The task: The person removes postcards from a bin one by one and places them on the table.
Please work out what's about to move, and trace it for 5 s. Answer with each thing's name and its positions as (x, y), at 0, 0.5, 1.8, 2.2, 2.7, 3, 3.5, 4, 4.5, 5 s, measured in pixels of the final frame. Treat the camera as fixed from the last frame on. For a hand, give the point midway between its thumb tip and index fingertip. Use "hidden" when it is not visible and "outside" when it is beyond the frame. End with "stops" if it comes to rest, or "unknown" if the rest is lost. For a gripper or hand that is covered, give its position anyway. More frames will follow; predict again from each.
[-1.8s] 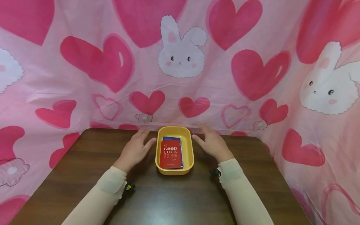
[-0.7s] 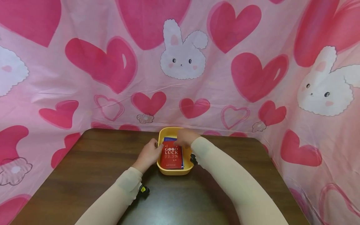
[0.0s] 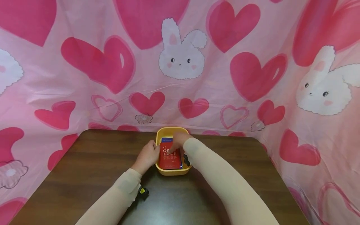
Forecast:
red GOOD LUCK postcard: (170, 156) (171, 155) (204, 140) (203, 148) (203, 150) (202, 150) (197, 150) stops
left hand: (157, 149) (157, 149) (157, 145) (158, 143) (160, 144) (159, 142) (157, 141) stops
right hand: (171, 151) (174, 150) (206, 132) (204, 141) (205, 144) (205, 145) (201, 136) (178, 132) (168, 145) (171, 147)

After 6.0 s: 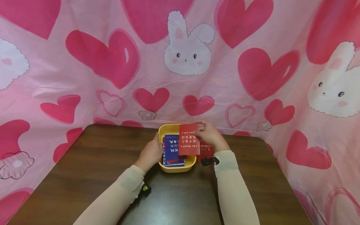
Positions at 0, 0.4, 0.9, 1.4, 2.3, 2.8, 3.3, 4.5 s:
red Be Myself postcard: (190, 139) (206, 137) (211, 146) (210, 149) (209, 150) (210, 155) stops
right hand: (193, 127) (209, 126) (213, 137) (212, 142) (212, 141) (204, 132) (181, 130) (175, 141)

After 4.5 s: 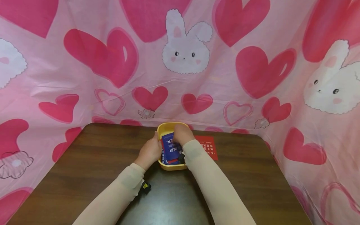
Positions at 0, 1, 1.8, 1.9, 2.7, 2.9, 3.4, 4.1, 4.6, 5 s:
blue postcard with rows of large Chinese characters: (173, 146) (190, 137) (211, 140) (212, 140) (211, 146) (211, 147) (210, 147) stops
right hand: (174, 139) (191, 125) (213, 131) (213, 132) (212, 139) (212, 139) (212, 140) (197, 127) (173, 135) (172, 140)

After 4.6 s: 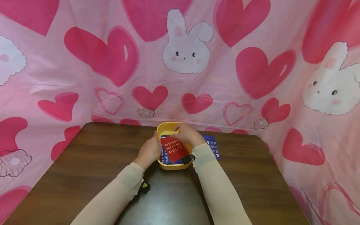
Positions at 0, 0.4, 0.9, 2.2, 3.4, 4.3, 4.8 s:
red MONEY postcard: (174, 149) (174, 148) (175, 149) (190, 137) (213, 142) (212, 146) (211, 147)
right hand: (172, 135) (171, 139) (172, 142) (192, 126) (216, 133) (215, 140) (215, 138)

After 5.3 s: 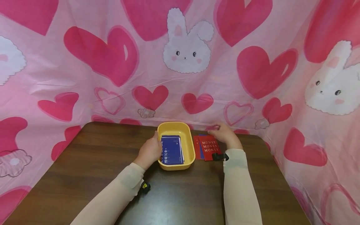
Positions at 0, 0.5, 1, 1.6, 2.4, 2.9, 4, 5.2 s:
blue postcard with text along one edge: (171, 151) (171, 151) (171, 151) (171, 151) (174, 147) (179, 142) (206, 130) (214, 147)
right hand: (210, 129) (191, 124) (174, 131) (170, 142) (177, 136) (181, 132) (212, 119) (217, 137)

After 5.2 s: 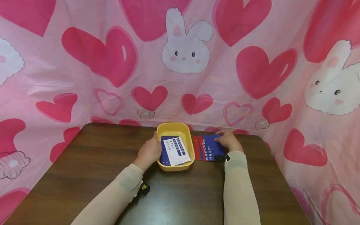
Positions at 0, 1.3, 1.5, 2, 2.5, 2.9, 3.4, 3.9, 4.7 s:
white postcard with blue stripes: (177, 151) (177, 151) (177, 151) (177, 151) (177, 151) (172, 152) (173, 153) (174, 149) (199, 135)
right hand: (216, 138) (215, 139) (214, 137) (202, 128) (178, 129) (174, 137) (173, 143) (176, 135) (203, 121)

